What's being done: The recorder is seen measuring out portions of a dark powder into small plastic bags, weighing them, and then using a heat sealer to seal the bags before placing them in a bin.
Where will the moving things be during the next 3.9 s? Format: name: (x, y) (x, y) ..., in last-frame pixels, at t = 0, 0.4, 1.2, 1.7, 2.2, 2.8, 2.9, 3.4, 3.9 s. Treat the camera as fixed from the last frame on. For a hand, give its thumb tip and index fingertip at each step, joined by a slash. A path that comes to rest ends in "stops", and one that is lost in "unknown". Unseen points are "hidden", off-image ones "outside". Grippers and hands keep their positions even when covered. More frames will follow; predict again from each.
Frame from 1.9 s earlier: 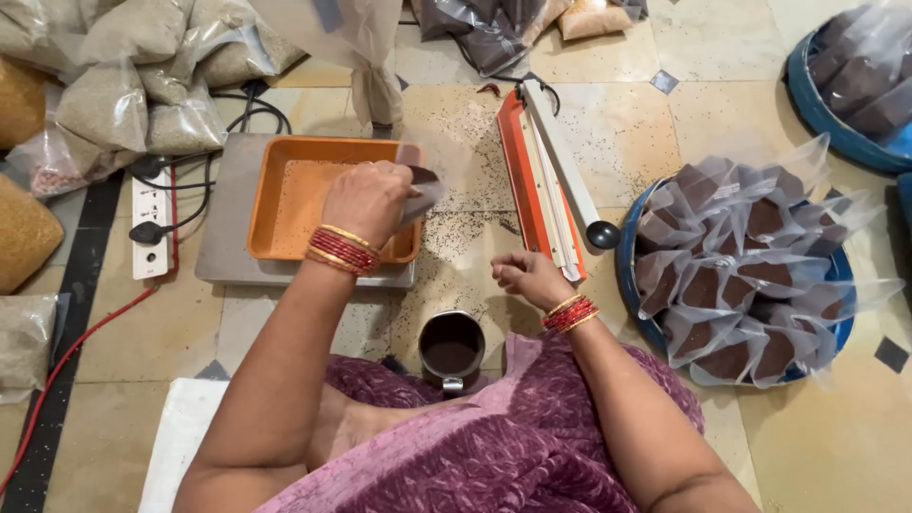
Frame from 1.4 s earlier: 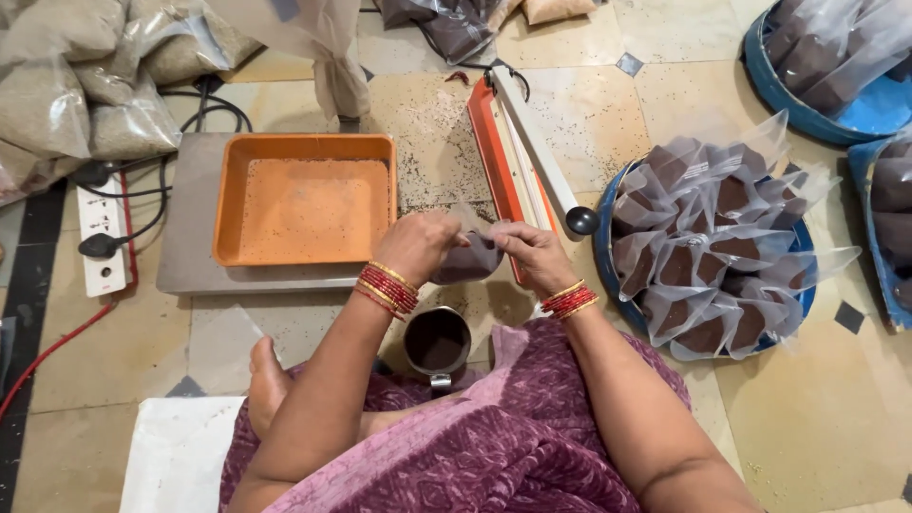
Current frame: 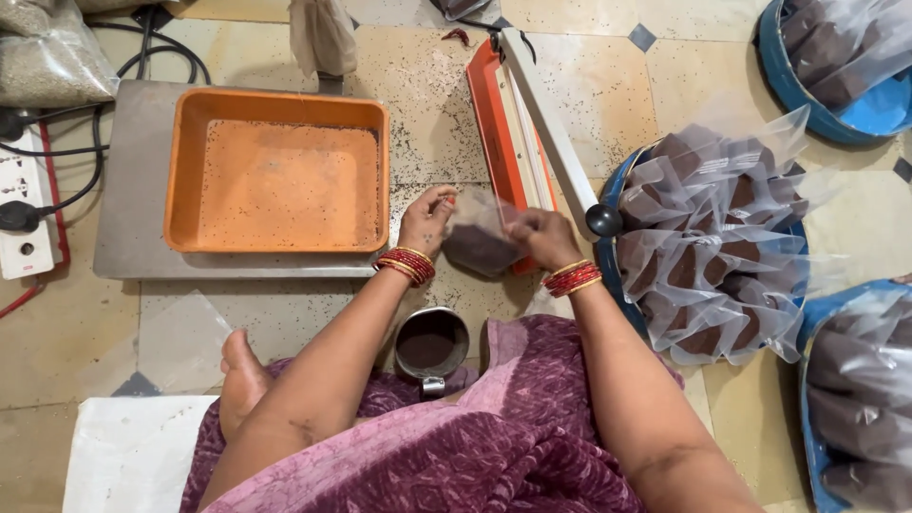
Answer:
small plastic bag of dark powder: (480, 239) (493, 213) (481, 193) (483, 189) (490, 179) (488, 190) (486, 188) (500, 191) (490, 231)
orange and white heat sealer: (524, 145) (524, 145) (507, 147) (504, 150) (508, 151) (507, 148) stops
left hand: (451, 202)/(459, 197) (483, 238)/(478, 246) (473, 209)/(449, 193) (468, 197)/(467, 181) (468, 185)/(473, 173) (477, 204)/(464, 182) (478, 203)/(472, 182) (475, 201)/(477, 222) (480, 233)/(479, 221)
right hand: (510, 226)/(513, 234) (540, 193)/(535, 199) (534, 210)/(550, 170) (538, 191)/(557, 180) (554, 186)/(557, 194) (562, 191)/(550, 179) (485, 227)/(487, 211) (494, 191)/(489, 209) (533, 214)/(518, 212)

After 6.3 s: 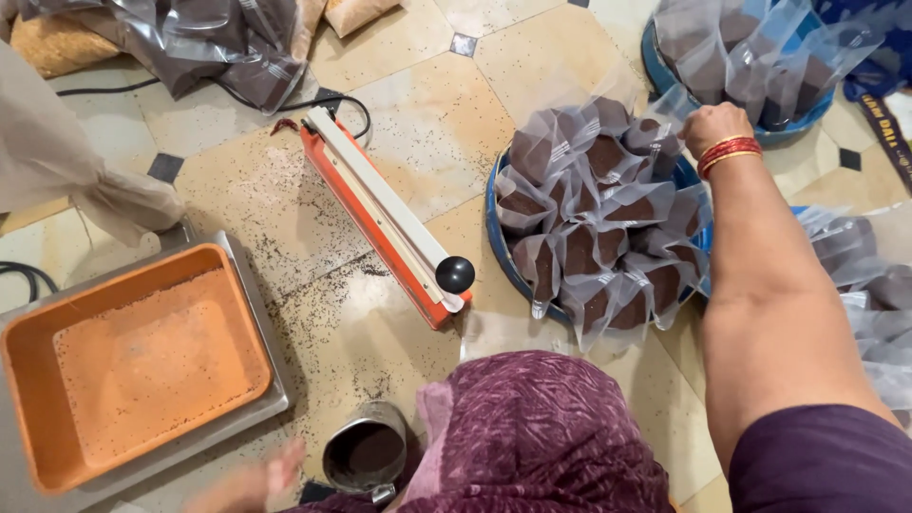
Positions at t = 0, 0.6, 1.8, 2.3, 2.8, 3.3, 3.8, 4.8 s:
small plastic bag of dark powder: (653, 141) (480, 261) (205, 329) (236, 315) (237, 318) (239, 319) (234, 329) (172, 376)
left hand: (248, 488)/(255, 471) (152, 351)/(147, 340) (107, 336)/(177, 296) (126, 325)/(214, 296) (127, 323)/(207, 297) (128, 324)/(211, 297) (125, 335)/(186, 306) (153, 386)/(132, 373)
right hand: (686, 129)/(693, 130) (512, 174)/(529, 182) (238, 324)/(231, 316) (223, 320)/(223, 300) (251, 265)/(246, 270) (329, 371)/(335, 380) (374, 422)/(371, 424) (370, 354)/(367, 351)

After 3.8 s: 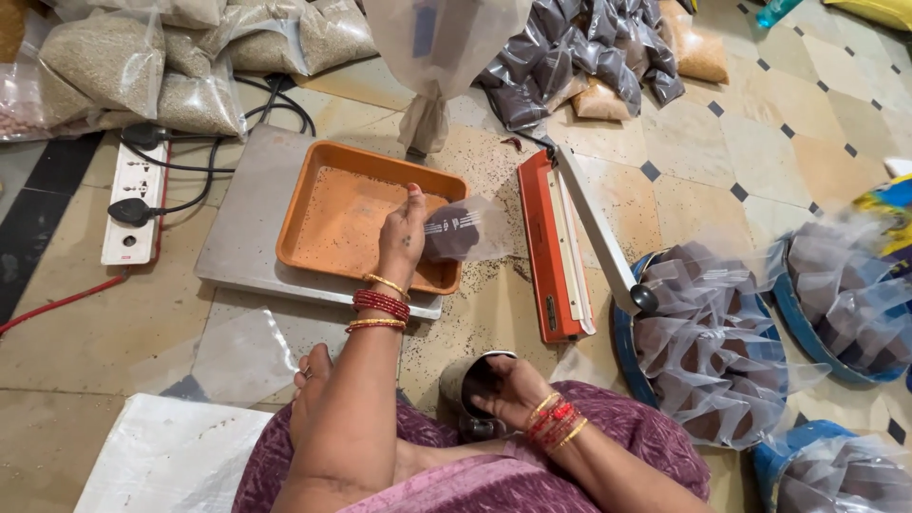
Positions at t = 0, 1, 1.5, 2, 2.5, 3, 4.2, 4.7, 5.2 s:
small plastic bag of dark powder: (456, 231) (458, 225) (523, 289) (507, 317) (505, 325) (502, 326) (527, 286) (523, 285) (529, 278)
orange and white heat sealer: (569, 239) (569, 239) (569, 239) (569, 239) (569, 239) (569, 239) (569, 239) (554, 250) (553, 252)
left hand: (415, 186)/(425, 198) (437, 224)/(448, 206) (514, 264)/(523, 259) (488, 295)/(492, 304) (479, 294)/(482, 304) (491, 288)/(492, 293) (522, 288)/(507, 266) (522, 286)/(505, 270) (529, 282)/(510, 265)
right hand: (493, 361)/(479, 365) (524, 309)/(518, 307) (549, 282)/(533, 266) (535, 310)/(531, 320) (532, 318)/(537, 341) (517, 326)/(520, 331) (602, 282)/(597, 284) (579, 290)/(589, 270) (579, 283)/(586, 277)

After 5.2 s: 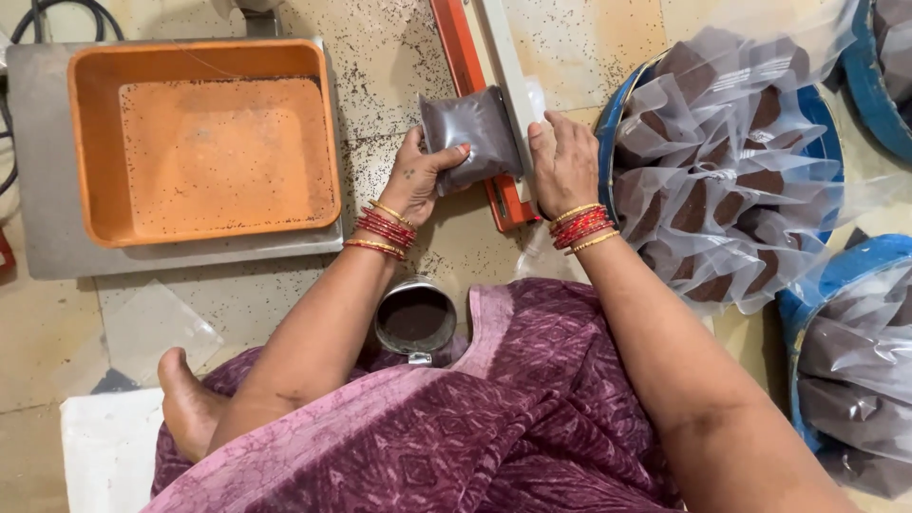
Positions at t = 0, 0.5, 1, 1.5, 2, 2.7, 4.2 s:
small plastic bag of dark powder: (470, 138) (469, 141) (462, 141) (421, 145) (414, 230) hidden hidden
left hand: (465, 146)/(446, 124) (458, 146)/(452, 140) (458, 148)/(457, 136) (411, 164)/(411, 141) (388, 239)/(410, 198) (370, 147)/(375, 136) (351, 159)/(355, 146)
right hand: (534, 129)/(550, 115) (535, 127)/(546, 118) (588, 78)/(579, 67) (568, 126)/(560, 115) (431, 245)/(461, 222) outside (862, 18)/(878, 25)

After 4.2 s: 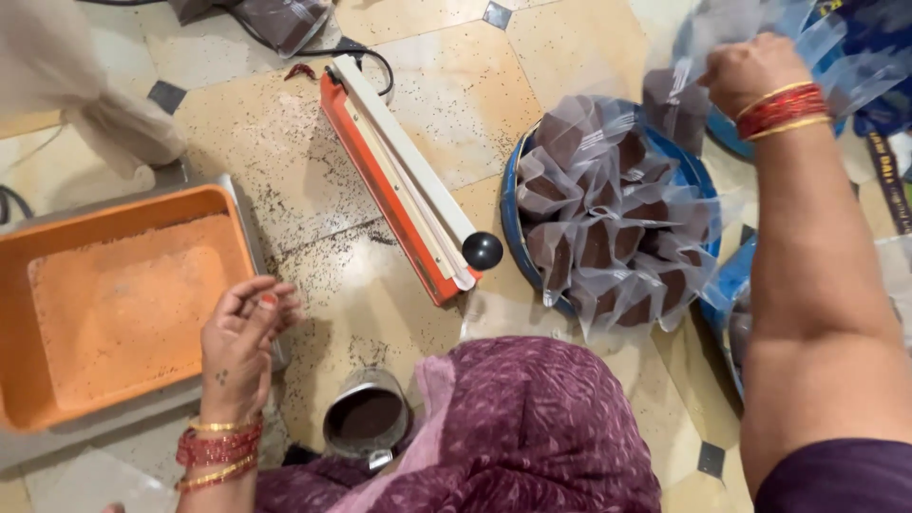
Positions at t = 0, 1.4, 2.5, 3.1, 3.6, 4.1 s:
small plastic bag of dark powder: (675, 103) (231, 263) (224, 271) (231, 266) (225, 278) (233, 257)
left hand: (277, 300)/(280, 282) (131, 284)/(161, 253) (119, 281)/(191, 248) (118, 282)/(184, 244) (187, 306)/(151, 285) (266, 266)/(257, 268)
right hand: (702, 77)/(717, 79) (326, 326)/(336, 317) (242, 209)/(236, 220) (377, 368)/(373, 376) (381, 364)/(373, 367) (392, 287)/(385, 285)

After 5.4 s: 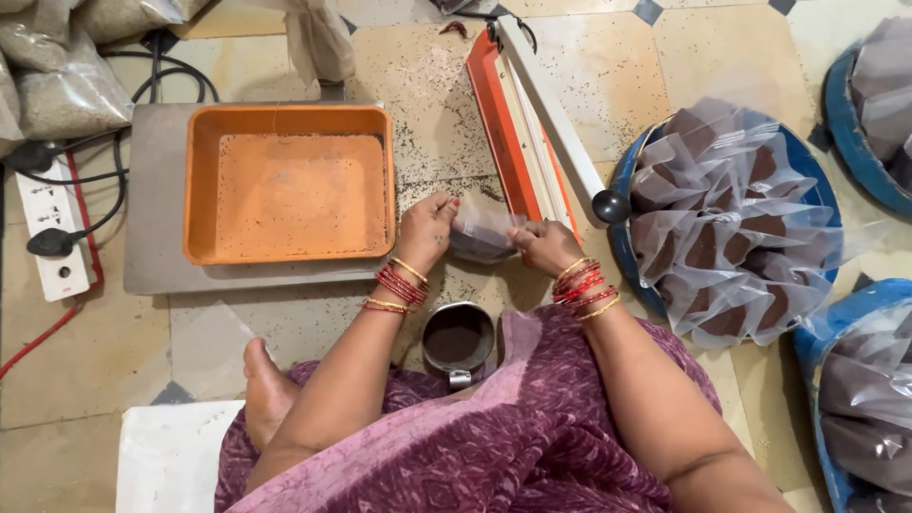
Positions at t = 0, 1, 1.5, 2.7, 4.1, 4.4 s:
small plastic bag of dark powder: (482, 232) (495, 204) (498, 200) (493, 195) (529, 279) hidden
orange and white heat sealer: (530, 134) (530, 134) (512, 139) (506, 140) (520, 137) (520, 137)
left hand: (454, 201)/(457, 216) (485, 212)/(480, 197) (491, 211)/(480, 195) (492, 203)/(488, 209) (382, 201)/(392, 204) (383, 201)/(389, 195)
right hand: (512, 233)/(518, 252) (546, 197)/(546, 208) (546, 195)/(565, 171) (555, 181)/(565, 186) (521, 260)/(526, 254) unknown

